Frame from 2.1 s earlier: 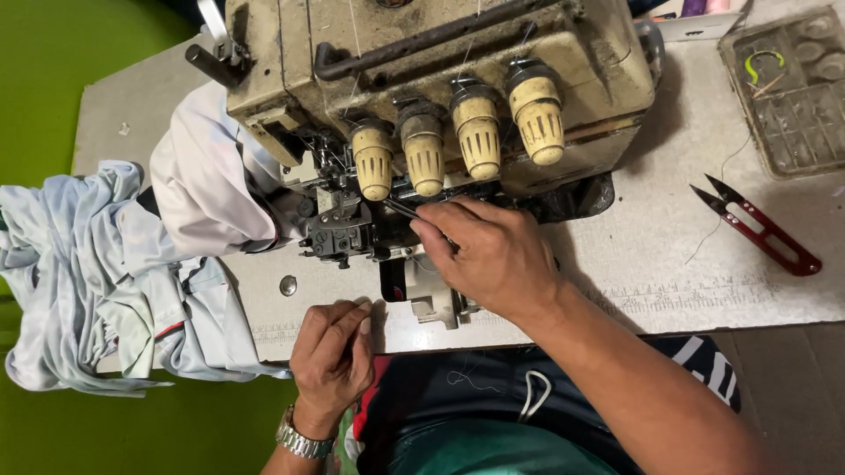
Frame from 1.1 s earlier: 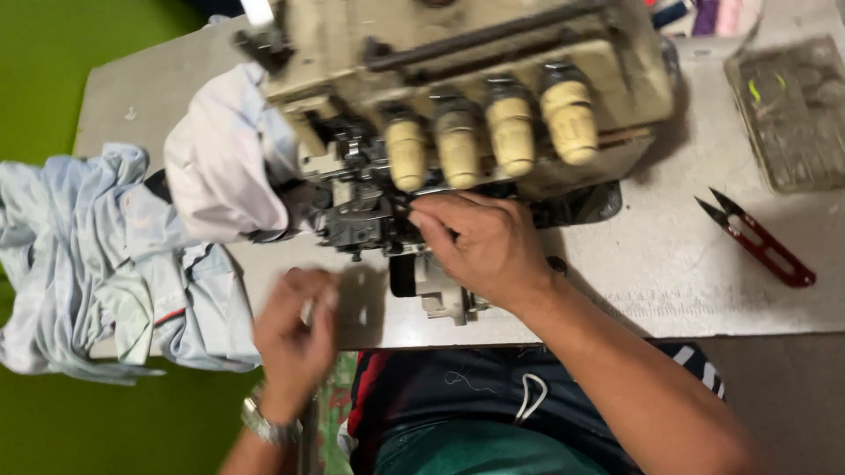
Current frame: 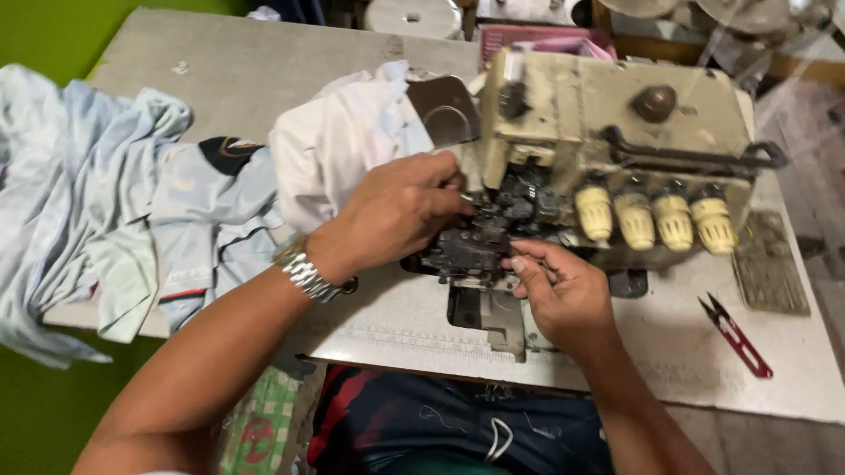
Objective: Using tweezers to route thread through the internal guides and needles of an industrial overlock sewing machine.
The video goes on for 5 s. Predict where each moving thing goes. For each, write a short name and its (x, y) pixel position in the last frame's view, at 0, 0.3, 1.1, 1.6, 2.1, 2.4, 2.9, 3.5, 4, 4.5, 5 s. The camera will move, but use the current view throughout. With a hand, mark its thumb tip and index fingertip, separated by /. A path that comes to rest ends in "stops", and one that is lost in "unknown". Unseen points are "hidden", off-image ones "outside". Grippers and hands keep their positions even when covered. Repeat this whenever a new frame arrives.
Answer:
left hand: (458, 210)/(461, 217) (423, 232)/(439, 225) (408, 249)/(417, 243) (396, 254)/(406, 247) (385, 261)/(387, 250) (407, 245)/(416, 240) (396, 257)/(404, 250) (393, 260)/(402, 254) (385, 263)/(395, 256) (384, 273)/(385, 262) (384, 270)/(383, 261)
right hand: (521, 263)/(517, 246) (541, 261)/(534, 246) (525, 273)/(521, 260) (524, 272)/(521, 260) (527, 266)/(524, 251) (528, 268)/(522, 261) (534, 275)/(535, 264) (543, 274)/(534, 269) (539, 273)/(535, 269) (524, 269)/(531, 256) (536, 266)/(536, 261)

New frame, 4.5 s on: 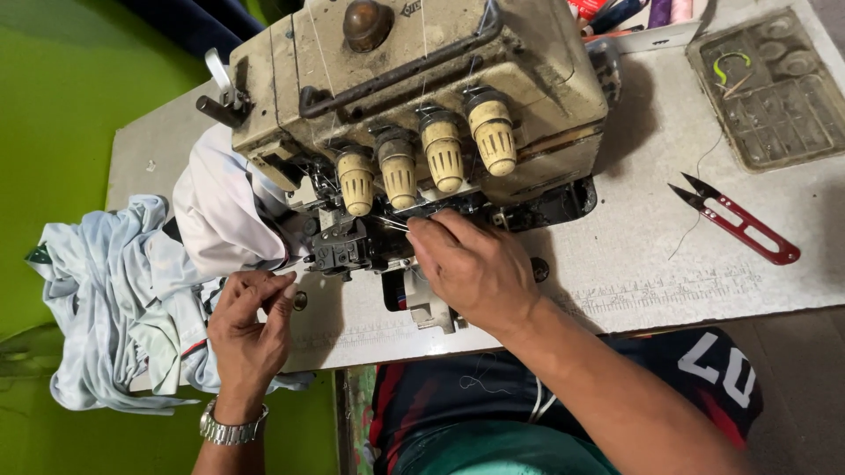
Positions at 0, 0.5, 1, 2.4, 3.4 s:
metal tweezers: (407, 227) (403, 225) (395, 222) (452, 216) (421, 341)
left hand: (292, 289)/(292, 279) (292, 287)/(292, 277) (290, 243)/(288, 235) (284, 233)/(277, 235) (384, 348)/(403, 320)
right hand: (411, 239)/(410, 223) (413, 233)/(408, 229) (401, 227)/(389, 226) (447, 230)/(452, 212) (426, 353)/(422, 331)

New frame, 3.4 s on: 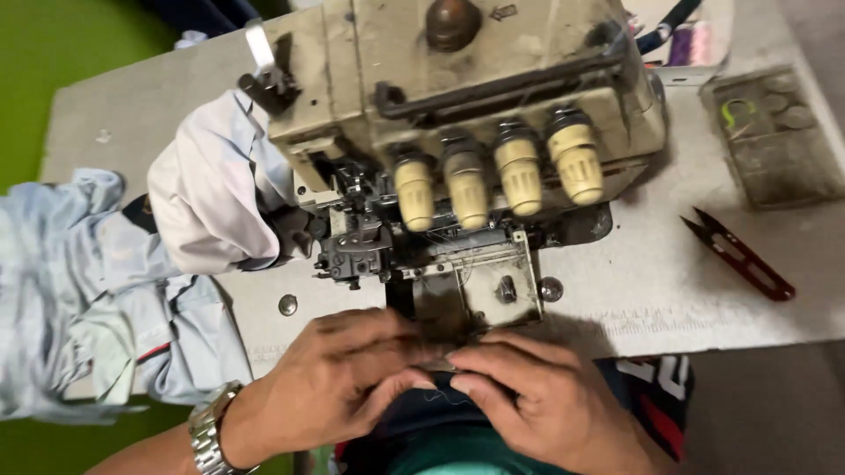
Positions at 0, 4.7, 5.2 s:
metal tweezers: (452, 367) (297, 247) (326, 247)
right hand: (458, 380)/(451, 356) (304, 235)/(315, 230) (326, 234)/(339, 235)

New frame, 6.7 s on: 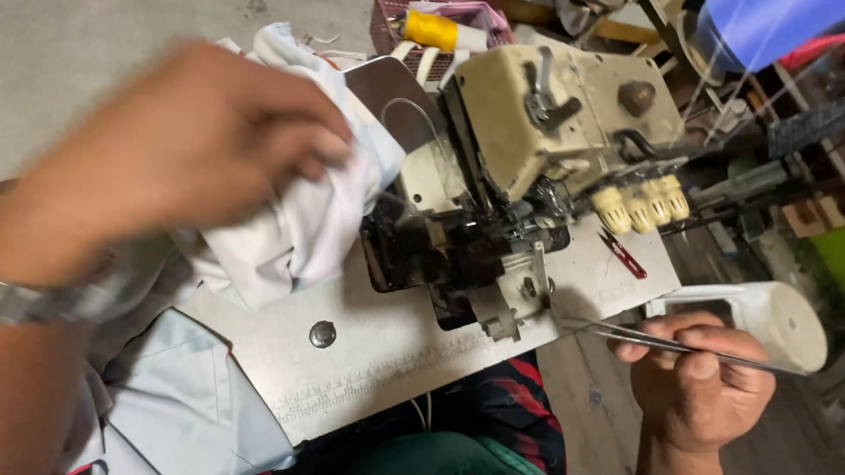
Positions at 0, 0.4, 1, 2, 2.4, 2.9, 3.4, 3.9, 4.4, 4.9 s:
metal tweezers: (687, 348) (650, 345) hidden (664, 345) (673, 373) (652, 291) (492, 239) (550, 281) (532, 275) (548, 285)
white thread strand: (390, 202) (371, 219) (339, 217) (359, 223) (403, 235) hidden hidden hidden hidden hidden
left hand: (328, 135)/(352, 148) (299, 154)/(319, 170) (294, 181)/(304, 186) (343, 205)/(354, 197) (396, 194)/(437, 154) (447, 259)/(515, 216) (490, 295)/(543, 301) (477, 307)/(531, 218) (504, 314)/(526, 169) (461, 286)/(473, 296)
right hand: (695, 354)/(684, 332) (644, 337)/(625, 333) (603, 369)/(595, 368) (653, 350)/(646, 332) (703, 366)/(666, 364) (648, 309)/(678, 280) (472, 270)/(465, 283) (515, 293)/(515, 313) (458, 308)/(467, 279) (489, 281)/(489, 290)

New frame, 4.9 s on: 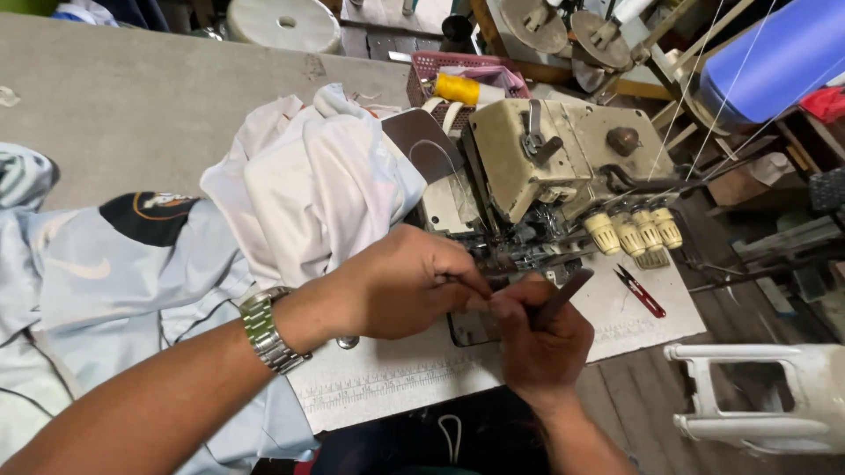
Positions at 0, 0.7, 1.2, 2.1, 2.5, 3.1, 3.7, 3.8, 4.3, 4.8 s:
metal tweezers: (554, 302) (579, 396) (602, 309) (548, 328) (557, 326) (536, 290) (515, 279) (511, 277) (503, 272) (543, 273)
left hand: (475, 294)/(485, 304) (428, 238)/(427, 253) (436, 258)/(446, 263) (383, 202)/(488, 203) (447, 301)/(444, 315) (407, 202)/(477, 238) (421, 229)/(481, 254) (416, 230)/(481, 257) (401, 232)/(463, 282) (429, 275)/(450, 275)
right hand: (502, 297)/(502, 304) (588, 378)/(549, 403) (571, 320)/(568, 305) (524, 328)/(547, 335) (517, 329)/(546, 330) (517, 295)/(538, 282) (485, 277)/(504, 268) (480, 277)/(499, 266) (465, 274)/(479, 269) (515, 266)/(531, 263)

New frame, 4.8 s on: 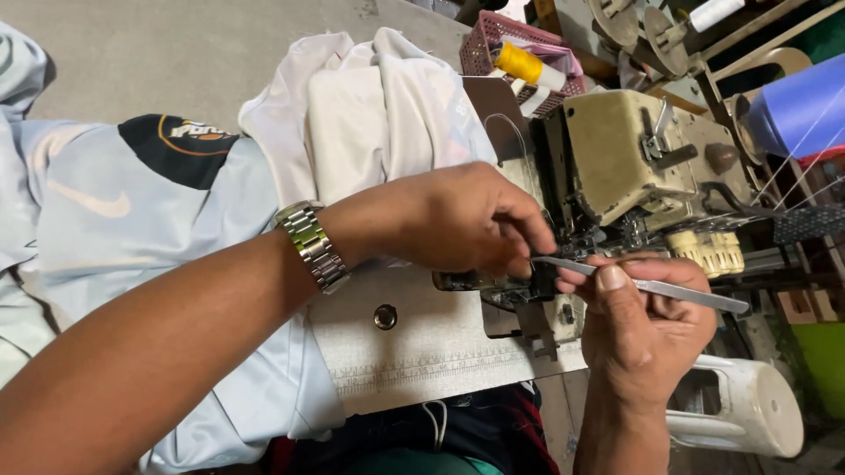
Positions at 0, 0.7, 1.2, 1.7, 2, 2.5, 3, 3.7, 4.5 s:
metal tweezers: (640, 282) (636, 281) (635, 280) (635, 281) (623, 281) (614, 282) (608, 290) (606, 295) (613, 287)
white thread strand: hidden (523, 261) (521, 264) (524, 235) (522, 230) (523, 230) (528, 224) stops
left hand: (519, 266)/(541, 270) (505, 243)/(518, 264) (495, 244)/(511, 264) (516, 208)/(536, 227) (497, 213)/(485, 237) (491, 209)/(509, 230) (501, 207)/(505, 228) (495, 216)/(503, 230) (495, 220)/(498, 233)
right hand: (608, 270)/(627, 270) (604, 269)/(619, 271) (603, 271)/(618, 268) (601, 265)/(615, 267) (589, 259)/(605, 261) (583, 260)/(596, 267) (573, 261)/(592, 267) (564, 268)/(585, 267) (577, 263)/(594, 267)

